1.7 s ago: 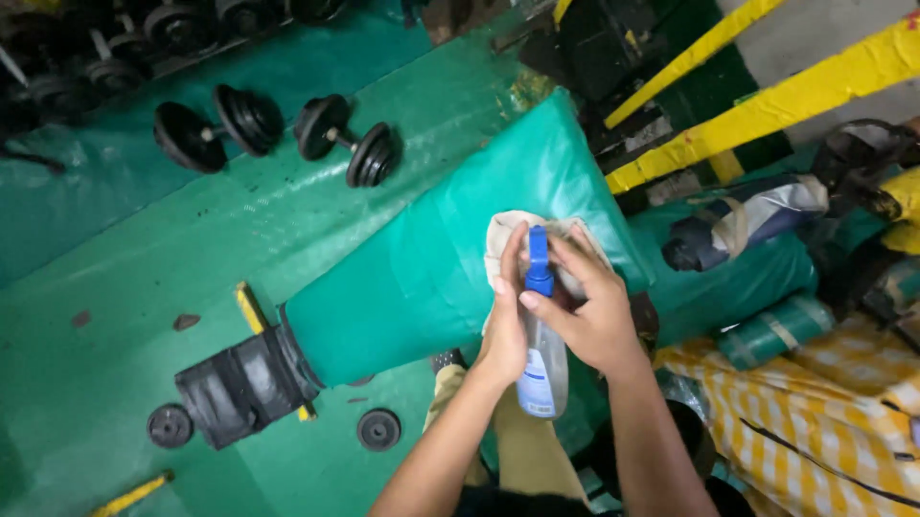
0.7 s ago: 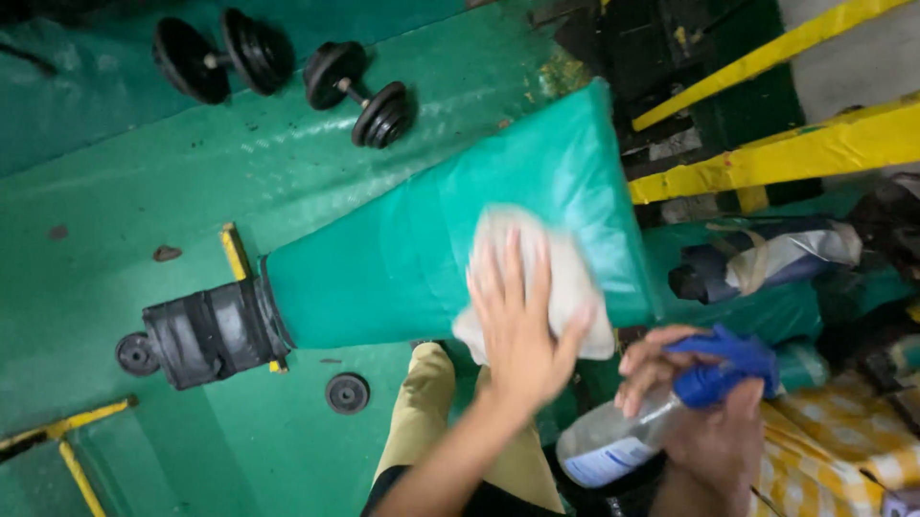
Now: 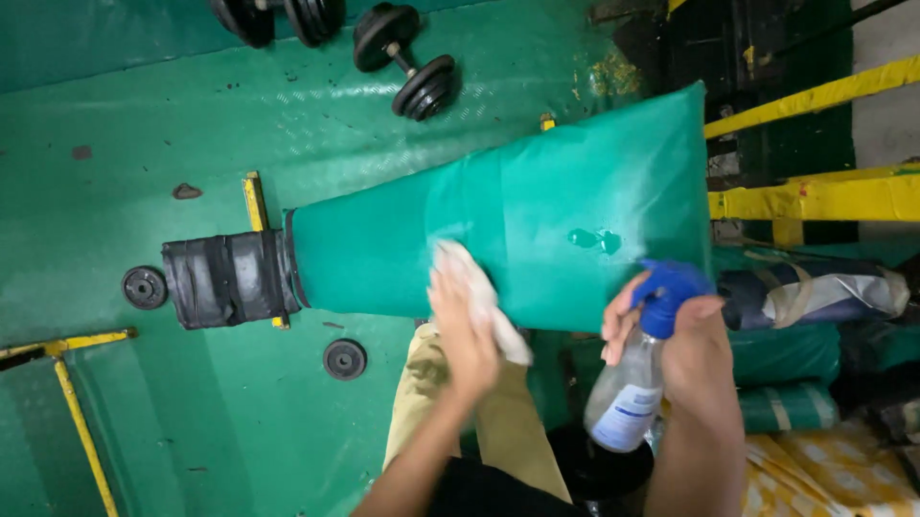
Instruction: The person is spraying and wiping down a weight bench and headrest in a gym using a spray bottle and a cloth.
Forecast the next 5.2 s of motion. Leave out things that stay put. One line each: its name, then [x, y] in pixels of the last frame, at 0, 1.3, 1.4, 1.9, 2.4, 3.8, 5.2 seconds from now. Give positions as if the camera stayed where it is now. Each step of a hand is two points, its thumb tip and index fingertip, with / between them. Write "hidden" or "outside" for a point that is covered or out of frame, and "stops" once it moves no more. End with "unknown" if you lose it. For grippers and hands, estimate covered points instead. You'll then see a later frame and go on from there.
clear spray bottle with blue trigger: [638, 371] [756, 419] [774, 431] [786, 433] [786, 438] [741, 455] [737, 470]
off-white cleaning cloth: [479, 302] [661, 304] [672, 309] [688, 264] [664, 178] [669, 208] [712, 292]
left hand: [481, 310]/[455, 268] [721, 340]/[682, 266] [727, 359]/[685, 288] [745, 280]/[716, 199] [737, 164]/[702, 85] [677, 195]/[636, 132] [736, 331]/[720, 252]
right hand: [709, 309]/[624, 301] outside/[756, 377] outside/[769, 391] outside/[769, 392] outside/[745, 395] [869, 436]/[707, 404] [854, 440]/[695, 417]

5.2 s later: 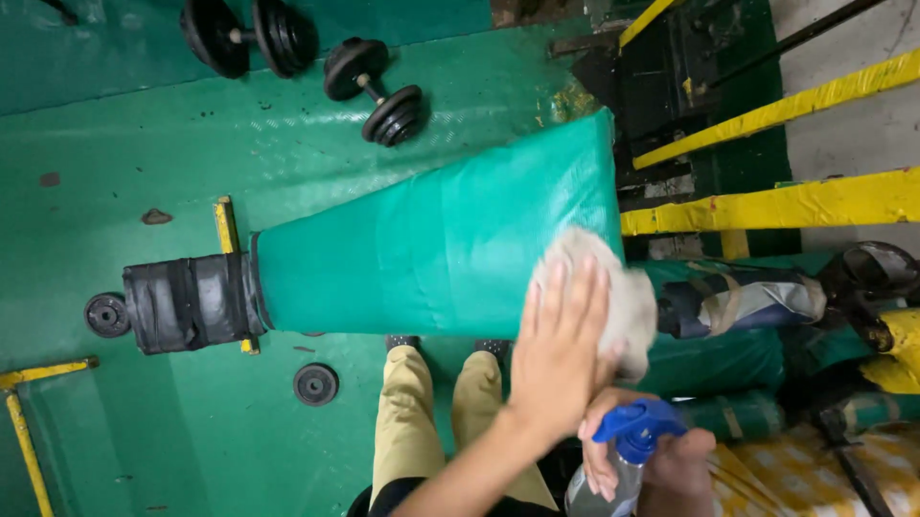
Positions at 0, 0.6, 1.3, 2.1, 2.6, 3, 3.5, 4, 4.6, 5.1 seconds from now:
clear spray bottle with blue trigger: [621, 474] [634, 450] [528, 422] [452, 343] [481, 363] [475, 359] stops
off-white cleaning cloth: [592, 302] [573, 254] [446, 283] [391, 280] [410, 331] [408, 192] [397, 257] [391, 259] [270, 269] [375, 233]
left hand: [617, 338]/[595, 263] [599, 277]/[553, 205] [472, 304]/[424, 253] [427, 273]/[397, 226] [452, 338]/[434, 283] [436, 165]/[426, 135] [416, 236]/[386, 191] [408, 305]/[392, 257] [300, 299]/[290, 291] [403, 258]/[358, 220]
right hand: [717, 438]/[590, 424] [720, 445]/[592, 421] [583, 379]/[496, 381] [483, 261]/[449, 270] [540, 296]/[467, 318] [536, 293]/[459, 318] [520, 297]/[450, 322] [526, 294]/[457, 321] [518, 292]/[450, 318] [517, 296]/[450, 319]

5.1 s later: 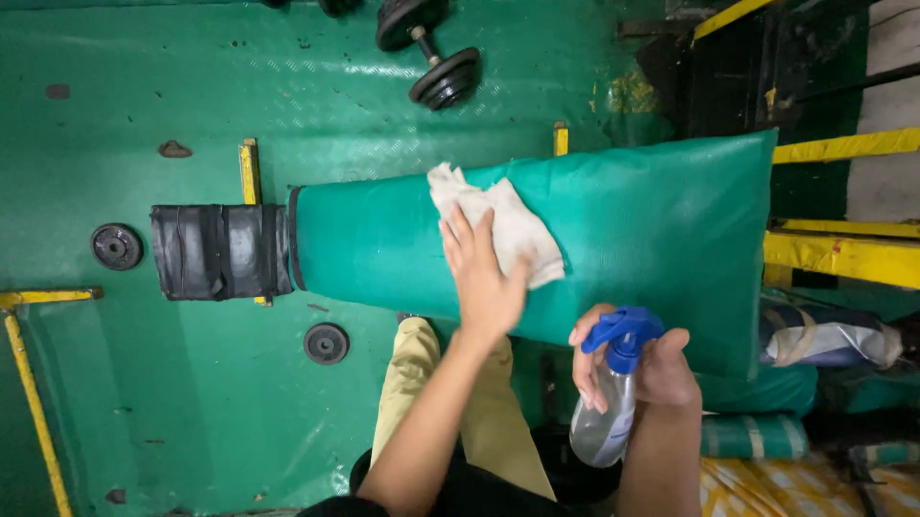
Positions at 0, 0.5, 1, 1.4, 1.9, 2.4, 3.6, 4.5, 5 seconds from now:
clear spray bottle with blue trigger: [611, 391] [612, 390] [606, 390] [608, 395] [601, 396] [630, 419] [718, 480] [694, 461] [533, 356]
off-white cleaning cloth: [500, 230] [526, 287] [497, 302] [477, 198] [507, 283] [567, 305] [701, 251] [557, 282] [455, 306]
left hand: [526, 262]/[484, 212] [561, 314]/[519, 251] [519, 313]/[487, 260] [486, 179]/[459, 146] [545, 290]/[507, 232] [609, 343]/[582, 272] [762, 293]/[735, 203] [592, 318]/[558, 253] [481, 313]/[448, 269]
right hand: [692, 338]/[580, 339] [688, 337]/[578, 339] [687, 340]/[578, 339] [689, 345]/[579, 342] [687, 346]/[575, 340] [732, 382]/[606, 372] [885, 456]/[729, 412] [817, 437]/[663, 397] [536, 269]/[506, 282]

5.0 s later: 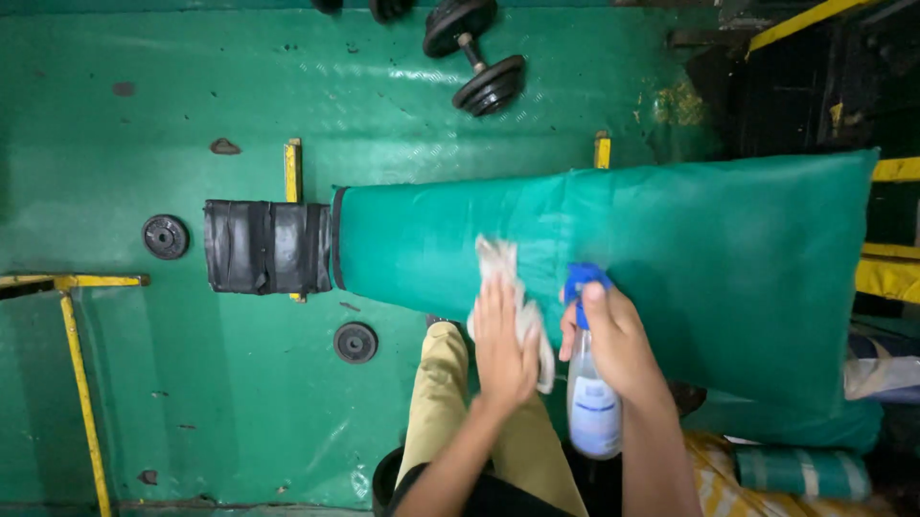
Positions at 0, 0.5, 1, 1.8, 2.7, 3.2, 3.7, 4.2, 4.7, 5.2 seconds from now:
clear spray bottle with blue trigger: [592, 373] [580, 353] [594, 353] [628, 433] [572, 454] [574, 433] [599, 492] [623, 458] [550, 431] [519, 393]
off-white cleaning cloth: [509, 316] [464, 241] [527, 303] [539, 289] [602, 206] [492, 266] [576, 320] [591, 266] [448, 222] [399, 267]
left hand: [536, 326]/[504, 279] [481, 235]/[460, 201] [556, 333]/[532, 280] [568, 290]/[541, 234] [638, 182]/[624, 141] [512, 268]/[490, 224] [610, 339]/[584, 279] [637, 294]/[595, 223] [465, 206]/[444, 173] [394, 260]/[378, 240]
right hand: [602, 285]/[565, 295] [622, 280]/[557, 281] [655, 283]/[569, 292] [717, 370]/[600, 368] [637, 394]/[543, 404] [625, 373]/[539, 383] [646, 463]/[552, 445] [697, 434]/[617, 393] [601, 395]/[545, 369] [514, 329]/[502, 330]

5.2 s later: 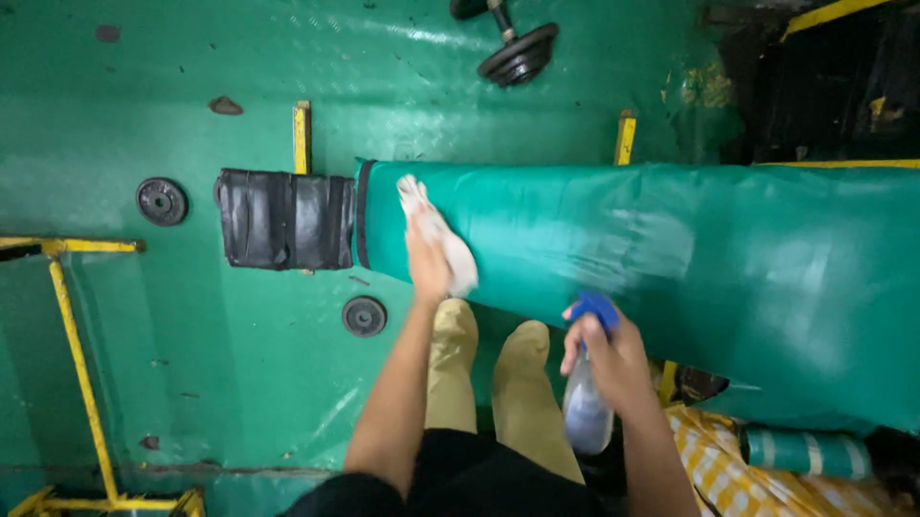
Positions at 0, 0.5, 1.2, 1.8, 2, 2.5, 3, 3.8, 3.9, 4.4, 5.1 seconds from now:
clear spray bottle with blue trigger: [589, 382] [600, 369] [647, 384] [661, 377] [658, 377] [646, 367] [642, 361] [638, 352] [636, 354] [624, 354] [549, 335]
off-white cleaning cloth: [438, 241] [502, 276] [527, 303] [578, 284] [581, 247] [517, 280] [461, 211] [546, 211] [525, 267] [459, 208] [466, 269]
left hand: [435, 233]/[417, 211] [513, 286]/[494, 245] [561, 321]/[529, 285] [625, 318]/[600, 269] [622, 270]/[597, 214] [547, 287]/[519, 248] [482, 206]/[453, 173] [584, 226]/[554, 179] [558, 281]/[526, 239] [472, 206]/[457, 177] [484, 260]/[459, 229]
right hand: [590, 317]/[567, 315] [621, 292]/[581, 299] [653, 324]/[589, 344] [685, 318]/[626, 336] [680, 318]/[611, 334] [660, 310]/[604, 324] [678, 291]/[608, 311] [676, 289]/[605, 309] [673, 287]/[602, 308] [654, 288]/[592, 302] [556, 262]/[541, 273]

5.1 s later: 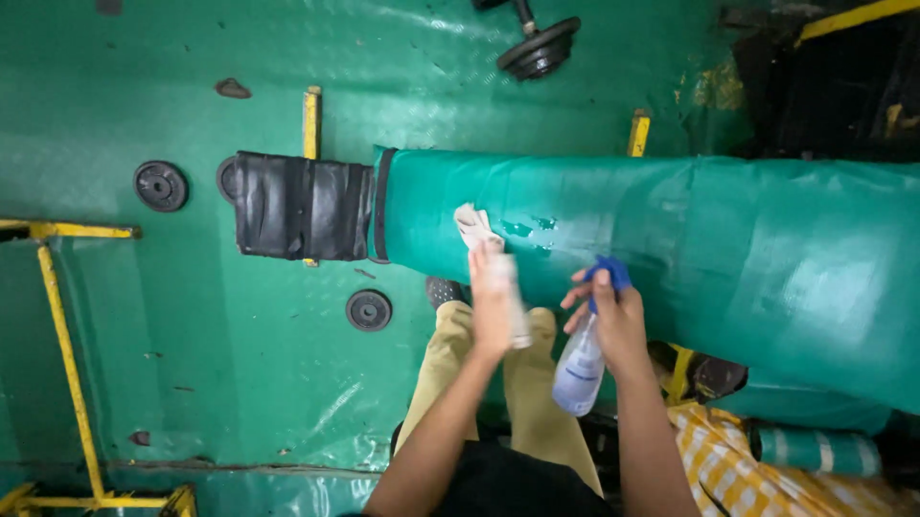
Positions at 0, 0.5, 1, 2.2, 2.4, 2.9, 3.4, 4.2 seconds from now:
clear spray bottle with blue trigger: [585, 349] [622, 375] [617, 367] [463, 477] outside outside outside outside
off-white cleaning cloth: [493, 273] [519, 195] [556, 199] [502, 467] outside [595, 484] outside outside
left hand: [512, 264]/[489, 231] [542, 186]/[523, 145] [586, 219]/[572, 171] [489, 485]/[497, 454] outside/[455, 506] outside outside outside
right hand: [597, 274]/[577, 282] [649, 318]/[595, 335] [647, 312]/[590, 327] [489, 409]/[440, 379] [472, 495]/[451, 414] [630, 507]/[601, 481] outside outside/[511, 481]

